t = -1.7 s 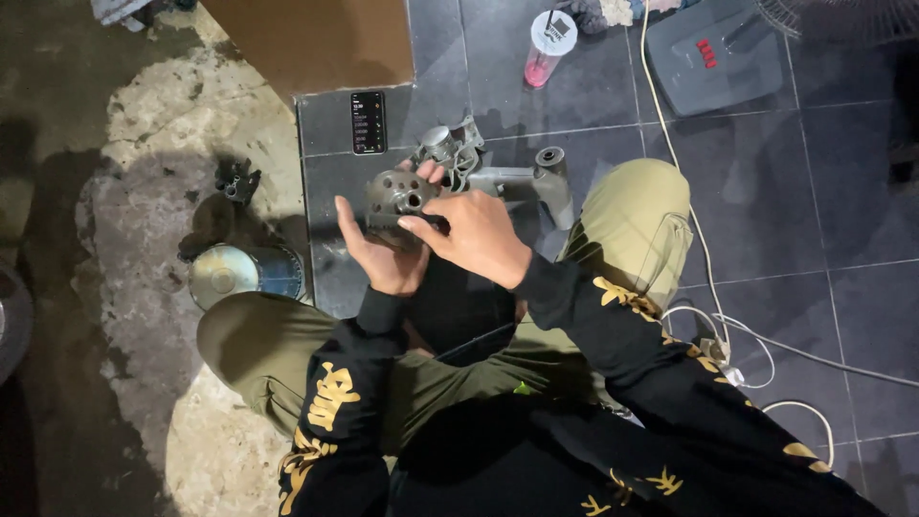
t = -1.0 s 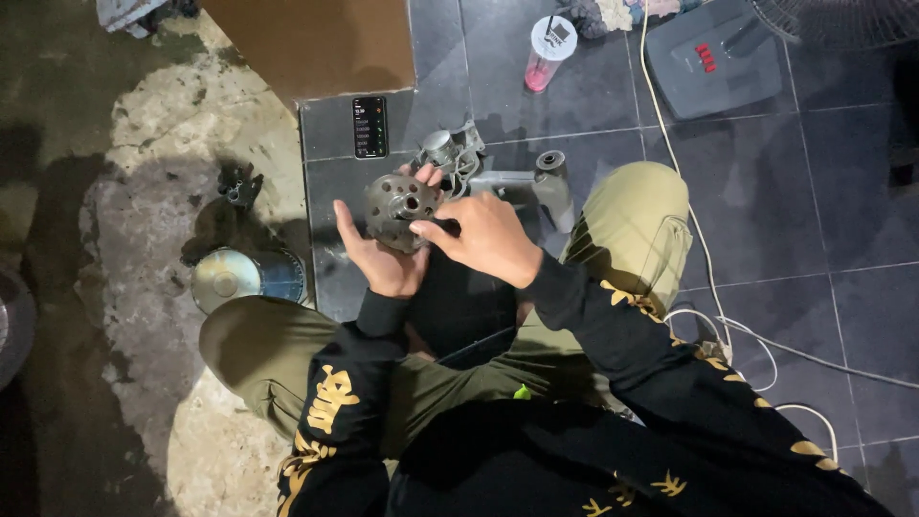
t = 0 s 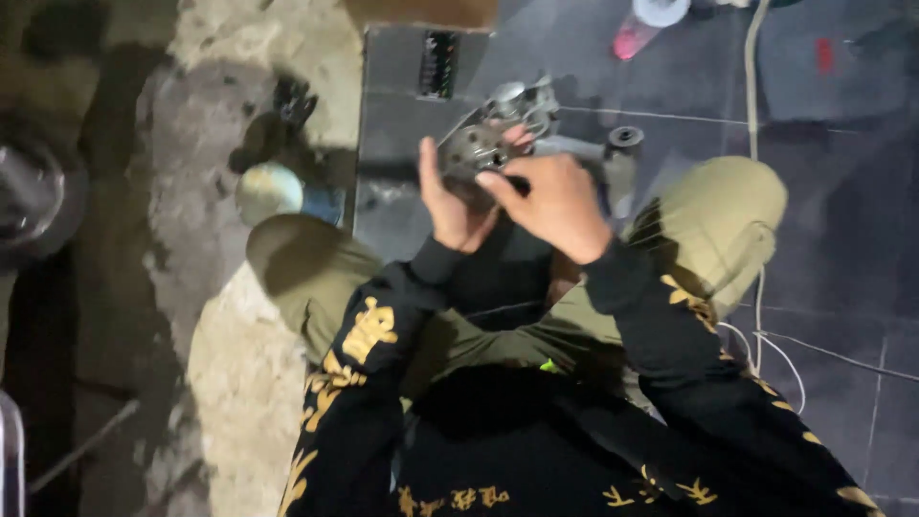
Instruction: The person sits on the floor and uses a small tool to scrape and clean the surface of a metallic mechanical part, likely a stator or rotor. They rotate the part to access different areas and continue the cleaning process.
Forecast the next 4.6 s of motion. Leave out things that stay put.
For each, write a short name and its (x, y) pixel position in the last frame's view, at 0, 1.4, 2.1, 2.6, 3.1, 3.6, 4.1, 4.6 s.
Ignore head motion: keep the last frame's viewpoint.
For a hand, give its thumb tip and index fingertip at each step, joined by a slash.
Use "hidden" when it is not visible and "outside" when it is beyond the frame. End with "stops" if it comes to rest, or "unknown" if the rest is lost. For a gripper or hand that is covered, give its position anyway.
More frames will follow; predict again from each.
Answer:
perforated metal disc with hub: (475, 159) (482, 158) (490, 173) (492, 188) (494, 197) (489, 205) (488, 218) (487, 222)
small black-handled scraping tool: (503, 181) (529, 181) (546, 174) (538, 184) (553, 173) (529, 195) (546, 186) (519, 213)
left hand: (424, 141)/(496, 121) (421, 135)/(496, 116) (438, 138)/(510, 125) (449, 145)/(508, 144) (455, 151)/(516, 156) (446, 164)/(506, 163) (443, 177)/(506, 177) (454, 179)/(506, 186)
right hand: (484, 179)/(504, 189) (501, 176)/(515, 189) (515, 191)/(533, 182) (516, 210)/(534, 191) (535, 191)/(551, 180) (504, 222)/(521, 200) (524, 209)/(541, 192) (503, 244)/(515, 219)

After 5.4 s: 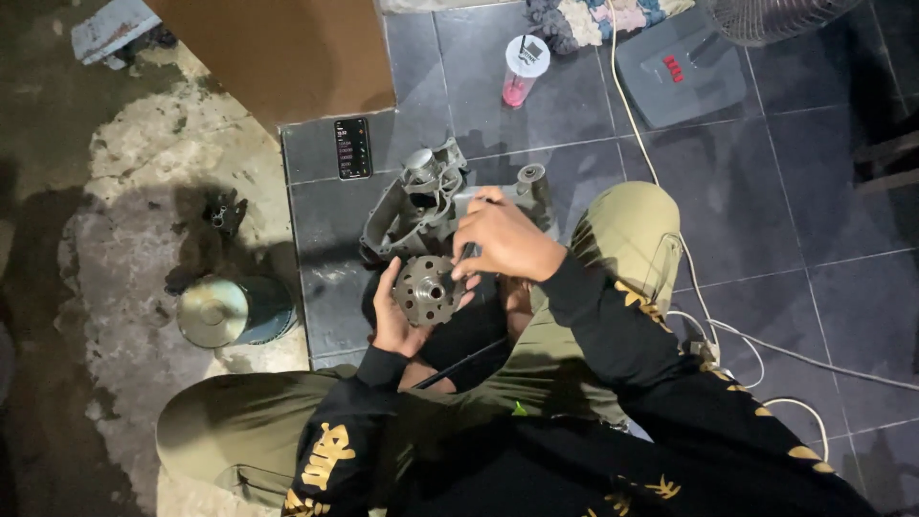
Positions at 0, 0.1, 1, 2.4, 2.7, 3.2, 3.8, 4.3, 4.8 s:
small black-handled scraping tool: (465, 256) (462, 260) (452, 264) (460, 250) (455, 242) (483, 188) (446, 253) (444, 261) (452, 245)
left hand: (396, 254)/(442, 253) (401, 255)/(439, 253) (396, 252)/(439, 258) (392, 256)/(454, 271) (378, 253)/(432, 250) (364, 254)/(435, 249) (375, 253)/(443, 258) (377, 251)/(439, 259) (379, 251)/(447, 260)
right hand: (456, 281)/(464, 264) (454, 288)/(462, 267) (446, 293)/(454, 266) (449, 276)/(459, 251) (434, 259)/(447, 248) (455, 190)/(464, 191) (425, 271)/(437, 263) (420, 286)/(435, 275) (431, 262)/(446, 253)

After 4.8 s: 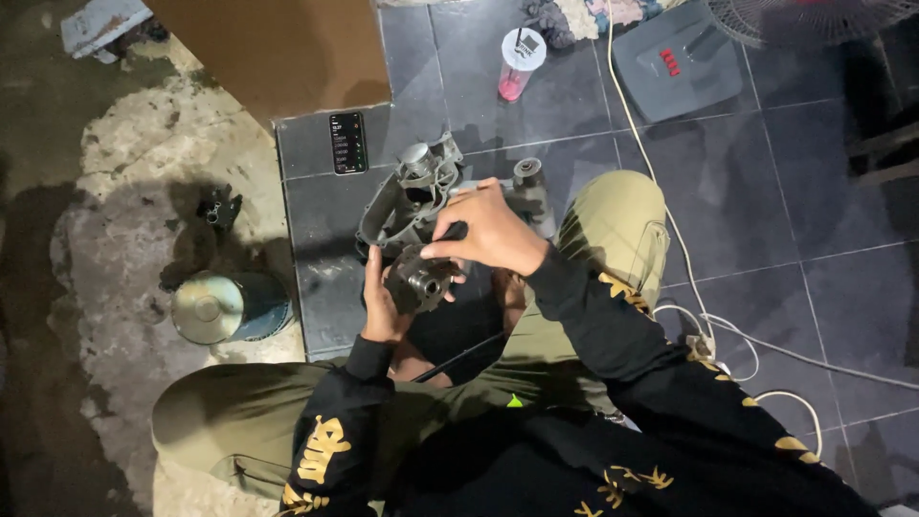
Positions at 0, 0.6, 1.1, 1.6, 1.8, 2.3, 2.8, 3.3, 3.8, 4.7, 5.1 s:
small black-handled scraping tool: (447, 236) (441, 241) (434, 252) (446, 232) (442, 242) (452, 220) (441, 248) (439, 252) (443, 253) (447, 246) (437, 262)
left hand: (373, 242)/(442, 251) (361, 242)/(436, 252) (362, 237)/(411, 245) (380, 230)/(440, 242) (378, 230)/(436, 243) (372, 231)/(444, 246) (376, 231)/(436, 248) (378, 237)/(437, 250) (376, 235)/(438, 251) (386, 240)/(441, 252) (387, 239)/(445, 255)
right hand: (425, 253)/(440, 244) (420, 263)/(428, 253) (412, 271)/(430, 256) (425, 249)/(444, 239) (418, 260)/(435, 249) (430, 234)/(444, 227) (420, 266)/(432, 257) (419, 277)/(436, 259) (422, 275)/(439, 259) (428, 270)/(442, 256) (423, 289)/(437, 270)

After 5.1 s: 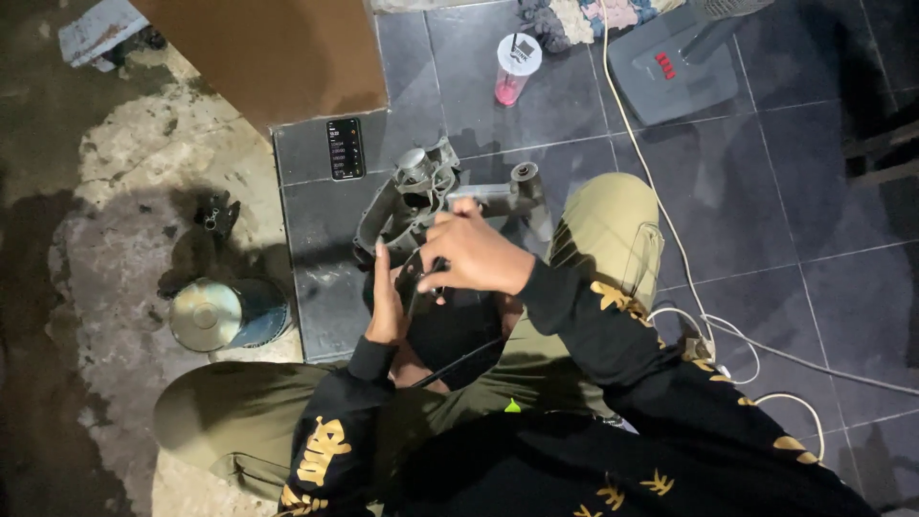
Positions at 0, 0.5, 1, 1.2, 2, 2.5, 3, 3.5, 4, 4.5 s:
perforated metal disc with hub: (414, 283) (423, 284) (419, 286) (411, 289) (427, 285) stops
small black-handled scraping tool: (434, 269) (440, 258) (434, 273) (427, 292) (444, 252) (441, 257) (442, 262) (450, 250) stops
left hand: (384, 247)/(442, 262) (391, 243)/(445, 261) (403, 240)/(442, 257) (398, 236)/(430, 252) (406, 245)/(438, 262) (406, 246)/(433, 265) stops
right hand: (419, 295)/(433, 276) (425, 287)/(438, 266) (424, 300)/(437, 273) (421, 314)/(430, 289) (428, 269)/(445, 253) (425, 280)/(443, 262) (432, 287)/(444, 268) (436, 272)/(450, 258) (434, 276)/(451, 255) (431, 279)/(441, 259)

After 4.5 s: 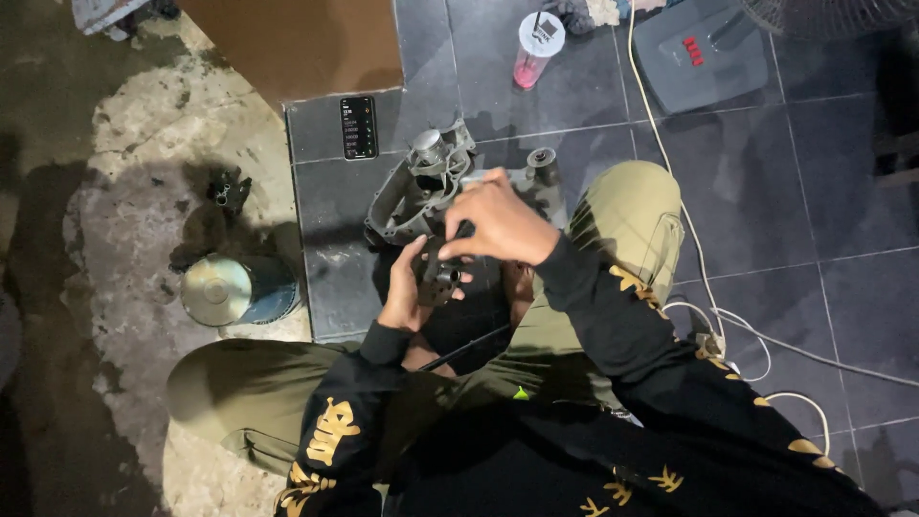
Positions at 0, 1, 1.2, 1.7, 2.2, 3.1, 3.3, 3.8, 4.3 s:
perforated metal disc with hub: (437, 274) (420, 254) (414, 255) (398, 247) (414, 249) (419, 256) (422, 264) (424, 270) (432, 268)
small black-handled scraping tool: (459, 234) (453, 224) (461, 212) (458, 218) (454, 220) (468, 215) (458, 229) (448, 240) (453, 250)
left hand: (424, 232)/(454, 250) (390, 225)/(427, 217) (382, 218)/(417, 209) (363, 231)/(404, 206) (381, 234)/(409, 214) (390, 230)/(430, 217) (383, 233)/(452, 229) (394, 233)/(457, 248) (407, 230)/(437, 215)
right hand: (441, 263)/(453, 244) (429, 241)/(439, 231) (435, 227)/(447, 221) (433, 225)/(446, 227) (428, 223)/(437, 217) (438, 223)/(449, 220) (435, 245)/(445, 228) (431, 254)/(437, 236) (434, 271)/(440, 243)

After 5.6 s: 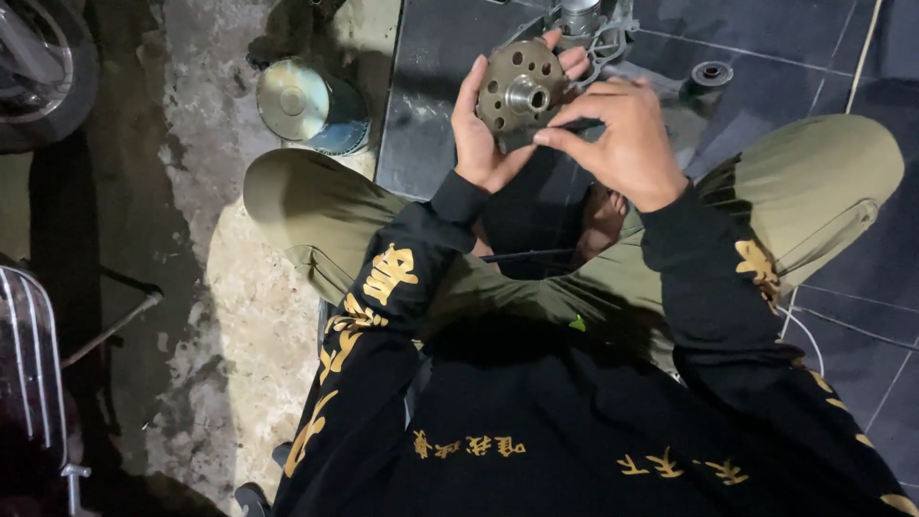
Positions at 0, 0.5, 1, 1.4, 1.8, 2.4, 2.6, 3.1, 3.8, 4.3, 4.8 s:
perforated metal disc with hub: (521, 90) (525, 94) (537, 105) (532, 108) (517, 84) (524, 115) (520, 106) (521, 111) (528, 121) stops
small black-handled scraping tool: (572, 126) (590, 117) (609, 111) (579, 134) (598, 115) (609, 109) (589, 124) (589, 130) (593, 129) (587, 136) (584, 140)
left hand: (485, 64)/(556, 41) (487, 62)/(559, 39) (507, 65)/(577, 52) (499, 69)/(560, 51) (471, 47)/(525, 20) (495, 69)/(552, 64) (492, 55)/(544, 50) (496, 64)/(542, 64) (507, 69)/(542, 80) (496, 77)/(517, 86) (508, 69)/(535, 80)
right hand: (539, 136)/(549, 122) (560, 128)/(574, 115) (581, 123)/(592, 112) (543, 147)/(565, 140) (561, 132)/(576, 124) (566, 121)/(577, 121) (553, 139)/(570, 131) (553, 141)/(571, 137) (559, 143)/(577, 138) (551, 154)/(569, 146) (554, 160)/(569, 151)

